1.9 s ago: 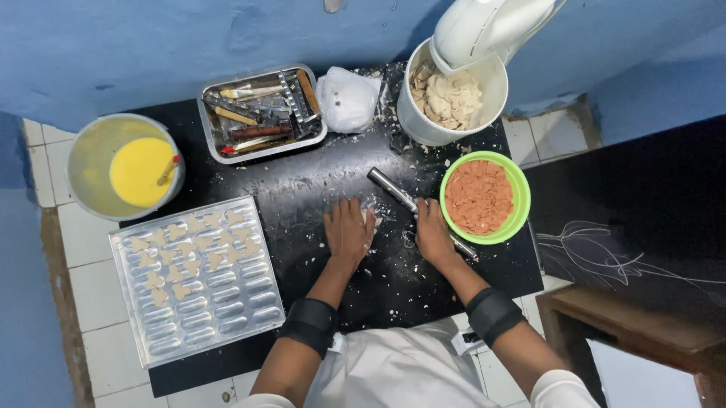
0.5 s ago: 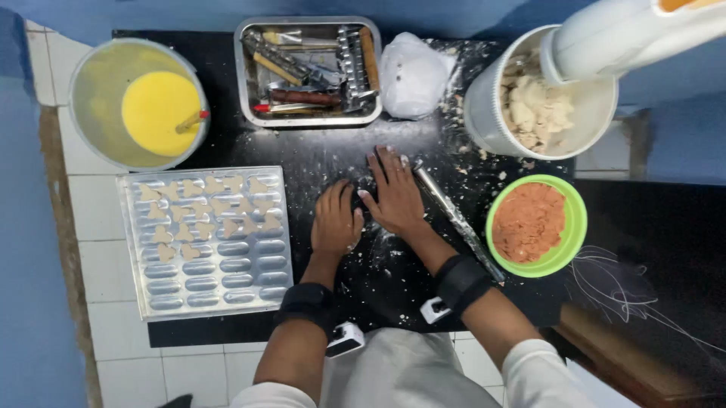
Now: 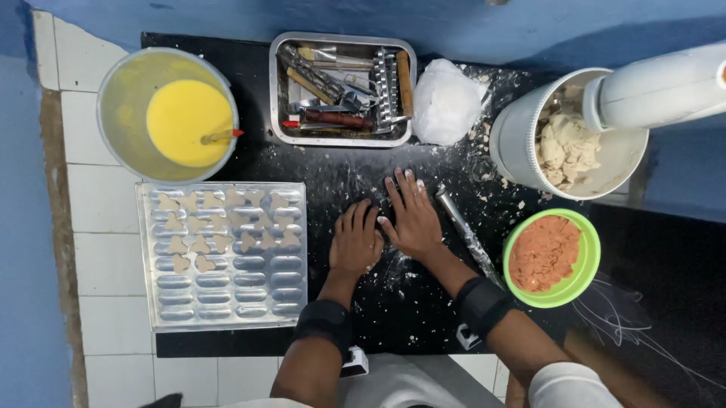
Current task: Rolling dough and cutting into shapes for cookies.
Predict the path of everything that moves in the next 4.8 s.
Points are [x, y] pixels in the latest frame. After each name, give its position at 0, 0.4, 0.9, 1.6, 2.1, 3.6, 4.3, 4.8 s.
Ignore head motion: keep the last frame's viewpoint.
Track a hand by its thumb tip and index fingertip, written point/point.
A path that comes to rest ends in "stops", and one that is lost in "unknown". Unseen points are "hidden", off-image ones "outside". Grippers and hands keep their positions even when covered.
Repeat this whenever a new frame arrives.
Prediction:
steel rolling pin: [471, 241] [471, 241] [471, 241] [471, 241] [471, 241] [420, 212] stops
left hand: [377, 235]/[373, 210] [380, 229]/[376, 205] [383, 228]/[378, 203] [383, 234]/[377, 208] [383, 236]/[373, 210] [387, 204]/[386, 175] [394, 209]/[381, 177] [396, 202]/[392, 168]
right hand: [381, 217]/[388, 181] [385, 212]/[393, 173] [385, 196]/[393, 166] [380, 208]/[390, 169] [380, 216]/[390, 175] [461, 205]/[467, 179] [454, 209]/[473, 178] [448, 203]/[465, 172]

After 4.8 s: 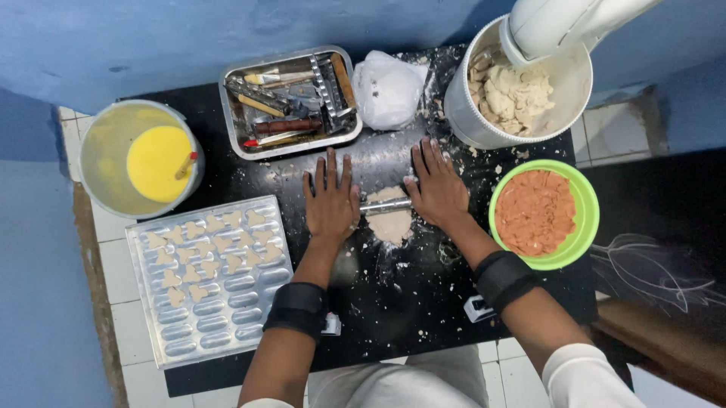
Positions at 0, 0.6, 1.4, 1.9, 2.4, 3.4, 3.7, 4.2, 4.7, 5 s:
steel rolling pin: [392, 205] [394, 209] [397, 216] [396, 209] [396, 210] [396, 213] [397, 223] [392, 226] stops
left hand: [355, 188]/[345, 157] [360, 192]/[345, 161] [361, 219]/[340, 189] [363, 200]/[343, 170] [361, 190]/[349, 156] [367, 203]/[355, 171] [364, 207]/[351, 172] [378, 274]/[375, 240] [376, 269]/[372, 243] [373, 270]/[368, 245]
right hand: [406, 180]/[418, 147] [408, 186]/[414, 150] [403, 209]/[414, 171] [405, 183]/[416, 149] [404, 182]/[409, 148] [406, 196]/[411, 164] [398, 215]/[405, 171] [385, 230]/[378, 216] [377, 232]/[381, 210] [374, 232]/[380, 211]

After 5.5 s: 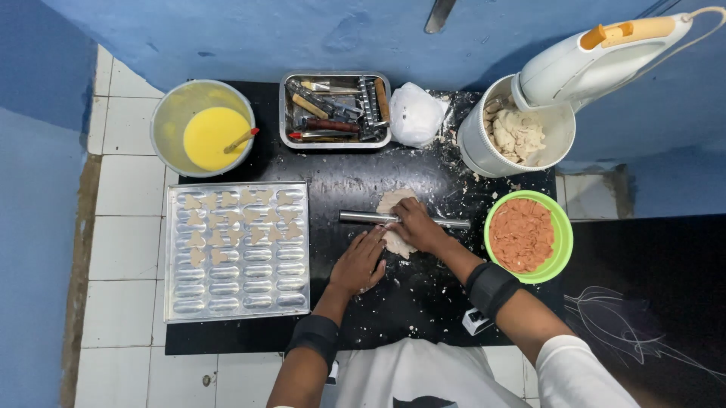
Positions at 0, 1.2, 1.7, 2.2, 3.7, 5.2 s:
steel rolling pin: [405, 220] [410, 206] [415, 207] [409, 201] [361, 191] [385, 192]
flattened piece of dough: [396, 222] [405, 237] [410, 231] [417, 221] stops
left hand: [384, 262]/[383, 241] [376, 214]/[389, 215] [396, 205]/[415, 209] [410, 205]/[417, 199] [347, 174]/[352, 181] [363, 190]/[371, 187]
right hand: [390, 229]/[392, 211] [400, 223]/[407, 208] [414, 216]/[405, 200] [417, 204]/[416, 193] [407, 217]/[406, 210] [412, 221]/[417, 210]

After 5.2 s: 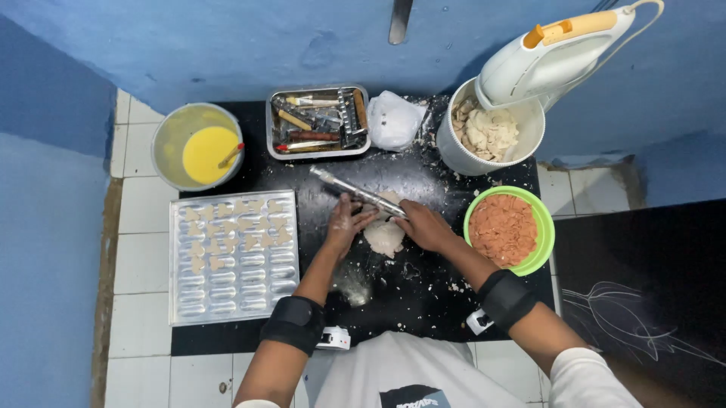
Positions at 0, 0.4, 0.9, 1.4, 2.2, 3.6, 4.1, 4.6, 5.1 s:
steel rolling pin: [372, 198] [415, 197] [430, 205] [430, 205] [413, 198] [390, 211] [394, 210] [393, 212] [396, 219]
flattened piece of dough: [385, 226] [397, 213] [393, 223] [386, 243] [385, 227] stops
left hand: [348, 197]/[358, 193] [393, 214]/[391, 182] [398, 259]/[391, 217] [392, 261]/[381, 220] [377, 241]/[381, 210] [356, 189]/[343, 166] [357, 191]/[345, 168] [359, 197]/[348, 174] [360, 202]/[351, 180]
right hand: [392, 224]/[398, 213] [431, 226]/[441, 220] [403, 231]/[400, 202] [394, 250]/[392, 221] [426, 227]/[432, 212] [397, 183]/[406, 153] [395, 188]/[406, 156] [392, 194]/[406, 162] [393, 196]/[407, 165]

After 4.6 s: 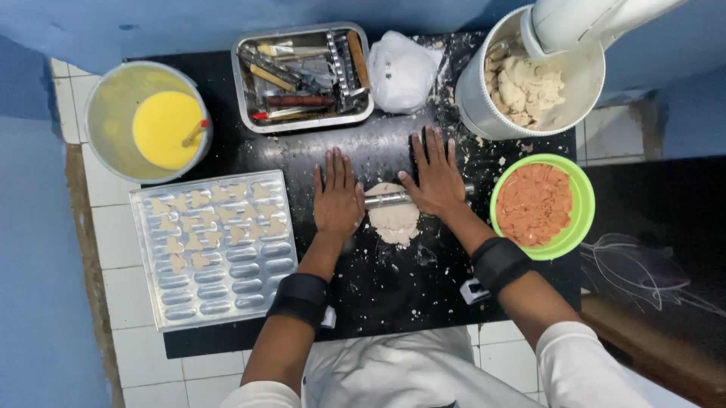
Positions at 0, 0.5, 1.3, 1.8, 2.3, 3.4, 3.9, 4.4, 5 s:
steel rolling pin: [400, 197] [404, 204] [405, 206] [409, 227] [437, 189] [446, 195] stops
small metal cookie cutter: [425, 255] [425, 255] [425, 255] [425, 255] [425, 255] [399, 207] stops
left hand: [359, 184]/[344, 156] [361, 190]/[348, 162] [370, 197]/[354, 167] [380, 259]/[373, 227] [415, 262]/[403, 217] [366, 233]/[354, 199] [362, 232]/[353, 199] stops
right hand: [399, 180]/[415, 139] [401, 182]/[418, 142] [409, 193]/[419, 158] [425, 240]/[424, 221] [457, 222]/[462, 199] [392, 220]/[396, 201] [392, 223]/[393, 204] [390, 221]/[392, 200] [391, 220]/[395, 198]

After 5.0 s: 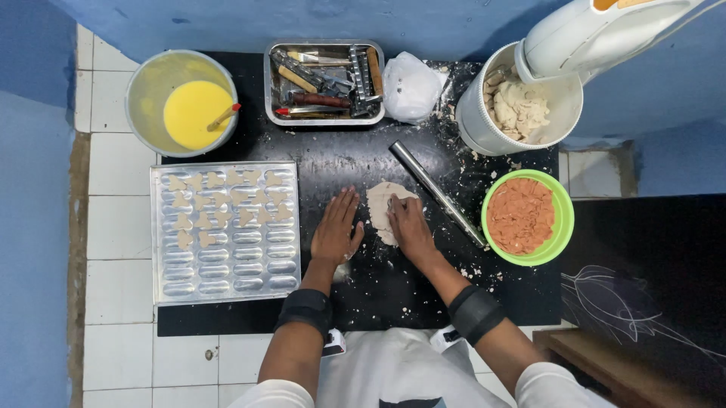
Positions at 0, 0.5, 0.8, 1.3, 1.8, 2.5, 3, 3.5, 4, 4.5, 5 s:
flattened piece of dough: [390, 212] [390, 212] [390, 212] [395, 220] [393, 229] [392, 235] [395, 260] [395, 260] [395, 260] [395, 260] hidden
small metal cookie cutter: [392, 204] [413, 204] hidden hidden hidden hidden hidden hidden hidden hidden hidden
small cut-out dough cookie: hidden [394, 208] [394, 208] [394, 208] [394, 208] [394, 208] [394, 208] [394, 206] [392, 202] [345, 214] [245, 242]
left hand: [359, 222]/[356, 193] [362, 224]/[357, 194] [371, 216]/[356, 186] [375, 206]/[382, 192] [386, 251]/[385, 232] [384, 248]/[380, 227] [384, 237]/[382, 211] [391, 223]/[385, 206] [383, 221]/[380, 218] [337, 221]/[341, 223] [213, 269]/[211, 264]
right hand: [387, 216]/[393, 195] [412, 208]/[417, 189] [416, 217]/[418, 190] [408, 205]/[404, 190] [408, 241]/[407, 228] [404, 243]/[408, 218] [401, 238]/[406, 210] [402, 216]/[405, 205] [388, 208]/[395, 201] [350, 215]/[350, 208] [250, 242]/[247, 231]

